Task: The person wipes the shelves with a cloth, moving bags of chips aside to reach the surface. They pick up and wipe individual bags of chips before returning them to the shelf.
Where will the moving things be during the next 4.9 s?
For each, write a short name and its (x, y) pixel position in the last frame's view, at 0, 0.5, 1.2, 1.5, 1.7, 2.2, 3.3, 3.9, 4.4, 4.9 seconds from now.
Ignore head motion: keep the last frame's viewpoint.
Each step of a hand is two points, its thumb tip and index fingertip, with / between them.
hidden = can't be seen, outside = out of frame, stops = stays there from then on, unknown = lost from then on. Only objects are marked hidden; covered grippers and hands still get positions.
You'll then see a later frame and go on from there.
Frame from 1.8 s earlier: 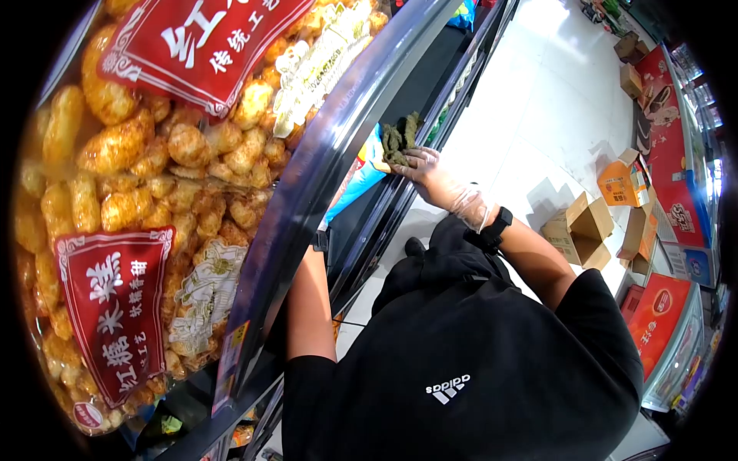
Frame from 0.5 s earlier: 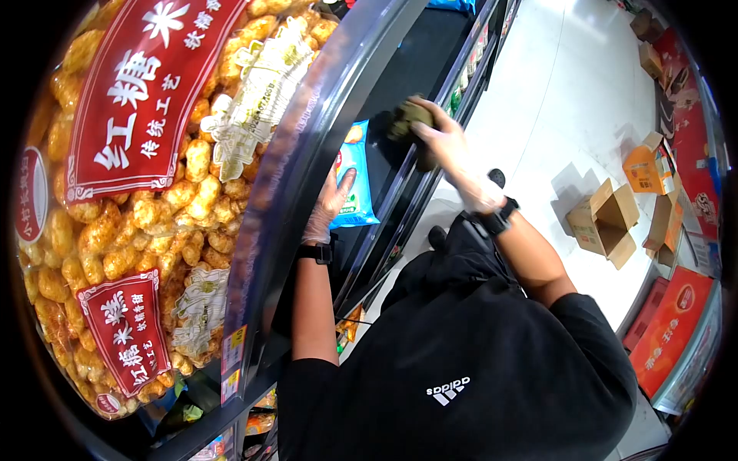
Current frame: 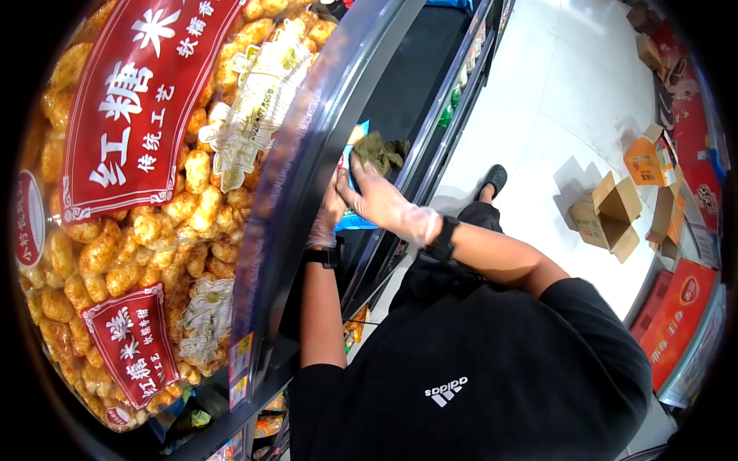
olive green cloth: (379, 152) (384, 160) (376, 130) (381, 176) (373, 192) (449, 138) hidden hidden hidden (427, 150)
light blue Lay's chip bag: (355, 179) (352, 174) (357, 204) (354, 178) (351, 177) (354, 190) (354, 191) (344, 207) (343, 212) (348, 185)
left hand: (345, 169)/(336, 143) (345, 171)/(335, 145) (338, 165)/(329, 144) (341, 169)/(327, 145) (340, 166)/(326, 141) (343, 161)/(321, 152) (302, 204)/(294, 195) (284, 252)/(272, 240) (266, 248)/(281, 218) (334, 176)/(320, 157)
right hand: (341, 181)/(352, 152) (338, 184)/(356, 155) (330, 151)/(345, 125) (357, 228)/(360, 189) (390, 225)/(371, 221) (458, 122)/(457, 107) (339, 140)/(338, 135) (305, 220)/(294, 201) (332, 204)/(318, 198) (439, 122)/(419, 117)

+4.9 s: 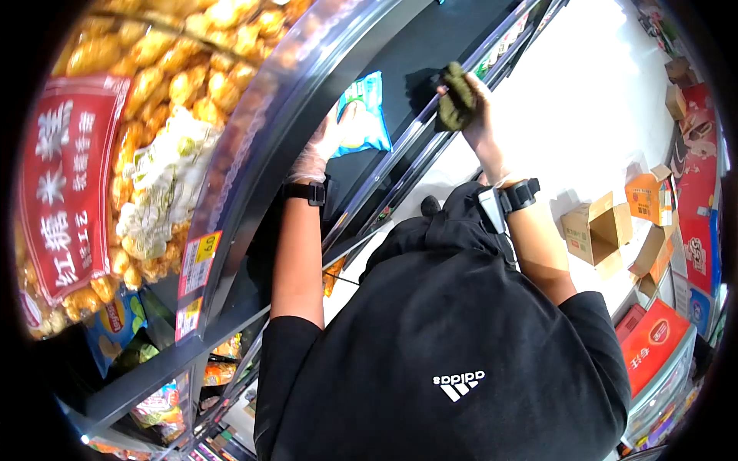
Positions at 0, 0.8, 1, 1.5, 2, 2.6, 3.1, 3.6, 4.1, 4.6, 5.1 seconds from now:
olive green cloth: (455, 98) (398, 105) (381, 99) (349, 107) (360, 70) (392, 99) (366, 126) (444, 107) (427, 92) (365, 144) (372, 105)
light blue Lay's chip bag: (361, 118) (344, 145) (346, 133) (354, 91) (355, 126) (358, 119) (357, 124) (343, 141) (354, 138) (348, 135) (349, 143)
left hand: (349, 104)/(339, 83) (329, 100)/(324, 81) (335, 107)/(331, 88) (344, 110)/(331, 89) (338, 113)/(327, 95) (338, 111)/(330, 91) (334, 111)/(328, 89) (321, 107)/(310, 85) (349, 116)/(336, 93) (336, 115)/(335, 95) (334, 115)/(329, 96)
right hand: (475, 74)/(454, 66) (338, 105)/(351, 82) (349, 112)/(364, 95) (337, 134)/(345, 117) (331, 72)/(339, 78) (401, 113)/(398, 106) (372, 145)/(363, 133) (448, 98)/(446, 88) (425, 93)/(425, 75) (361, 157)/(353, 141) (348, 116)/(360, 96)

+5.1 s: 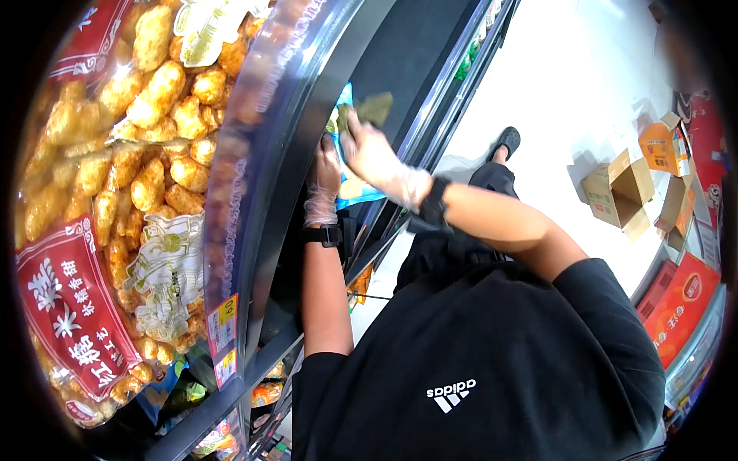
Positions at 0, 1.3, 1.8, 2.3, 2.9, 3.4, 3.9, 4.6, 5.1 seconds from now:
olive green cloth: (367, 112) (357, 88) (354, 100) (380, 178) (388, 145) hidden hidden (383, 48) (436, 209)
light blue Lay's chip bag: (352, 156) (354, 172) (341, 153) (346, 155) (358, 172) (369, 179) (366, 160) (427, 266) (423, 306)
left hand: (329, 131)/(320, 111) (329, 133)/(321, 114) (321, 135)/(312, 117) (323, 137)/(313, 116) (307, 149)/(300, 140) (304, 218)/(297, 213) (374, 277)/(360, 256) (474, 289)/(442, 310) (458, 352)/(438, 376)
right hand: (344, 128)/(352, 104) (343, 115)/(333, 99) (346, 111)/(347, 104) (404, 181)/(394, 179) (387, 131)/(380, 117) (350, 137)/(326, 128) (315, 147)/(322, 158) (403, 50)/(378, 48) (398, 211)/(402, 208)

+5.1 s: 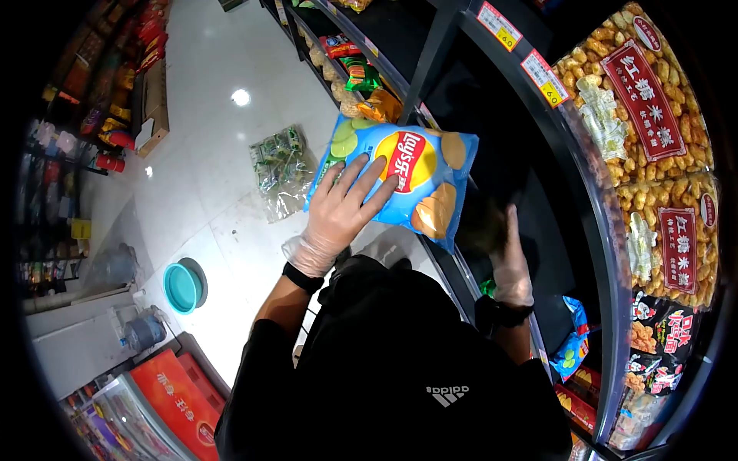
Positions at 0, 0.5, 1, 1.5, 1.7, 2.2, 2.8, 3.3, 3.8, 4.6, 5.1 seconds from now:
olive green cloth: (484, 227) hidden hidden hidden (541, 293) (491, 399) (472, 438) (485, 424) (447, 282) (459, 133) (427, 143)
light blue Lay's chip bag: (398, 173) (375, 156) (358, 159) (416, 221) (442, 238) (514, 330) (571, 363) (574, 357) stops
left hand: (376, 188)/(389, 166) (325, 213)/(279, 156) (273, 215)/(235, 171) (385, 233)/(413, 182) (432, 258)/(443, 226) (518, 360)/(526, 334) (591, 376)/(587, 363) (532, 342)/(540, 330) (328, 138)/(329, 104) outside outside
right hand: (510, 209)/(488, 205) (414, 157)/(411, 143) (394, 162)/(393, 140) (450, 237)/(464, 213) (526, 292)/(544, 286) (502, 397)/(500, 391) (482, 440)/(477, 434) (497, 422)/(491, 417) (468, 275)/(458, 268) (473, 121)/(465, 121) (442, 132)/(440, 130)

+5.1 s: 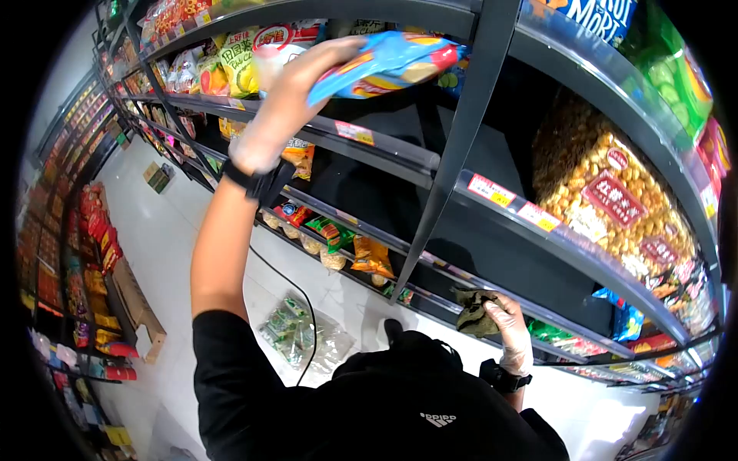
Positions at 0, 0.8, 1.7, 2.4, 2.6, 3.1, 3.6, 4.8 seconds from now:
olive green cloth: (476, 312) (445, 391) hidden hidden hidden outside (583, 415) hidden
blue Lay's chip bag with red stripe: (386, 66) (413, 361) (588, 454) (565, 451) (581, 450) (582, 433) (578, 384) (589, 315)
left hand: (344, 77)/(351, 51) (383, 349)/(378, 322) (597, 441)/(599, 436) (596, 435)/(589, 434) (585, 439)/(579, 435) (578, 414)/(577, 415) (549, 370)/(549, 373) (578, 335)/(577, 335)
right hand: (484, 300)/(476, 293) (458, 386)/(443, 358) outside/(579, 454) outside outside/(563, 458) (578, 455)/(573, 445) (599, 399)/(587, 393) (625, 274)/(622, 269)

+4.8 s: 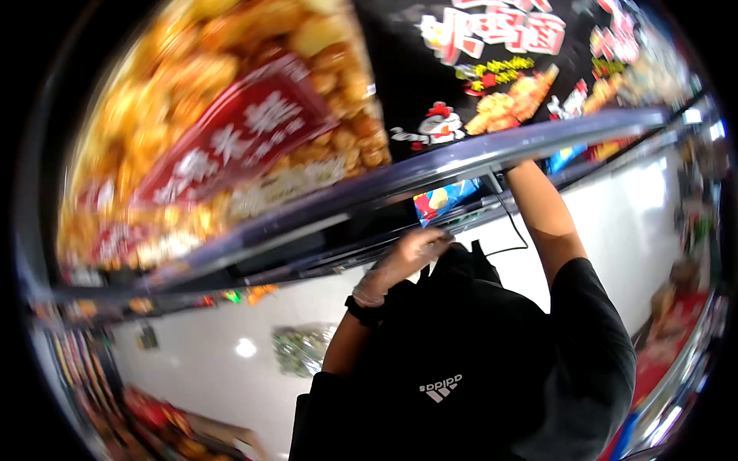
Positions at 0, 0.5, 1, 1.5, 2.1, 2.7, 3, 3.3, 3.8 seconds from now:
olive green cloth: hidden (480, 279) (443, 276) (444, 273) (446, 265) (422, 222) (414, 263) (420, 263) (432, 259)
blue Lay's chip bag with red stripe: (446, 199) (430, 179) (418, 182) (411, 190) (415, 194) (408, 190) (421, 210) (414, 207) (414, 208)
left hand: (444, 240)/(448, 237) (418, 168)/(423, 144) (415, 173)/(411, 146) (402, 193)/(408, 160) (413, 197)/(417, 165) (401, 202)/(413, 172) (427, 204)/(432, 172) (431, 206)/(439, 175) (432, 208)/(440, 176)
right hand: (470, 97)/(465, 91) (489, 286)/(492, 269) (466, 282)/(458, 269) (463, 269)/(453, 252) (458, 259)/(452, 247) (423, 206)/(428, 209) (429, 242)/(425, 243) (436, 241)/(430, 243) (450, 240)/(445, 236)

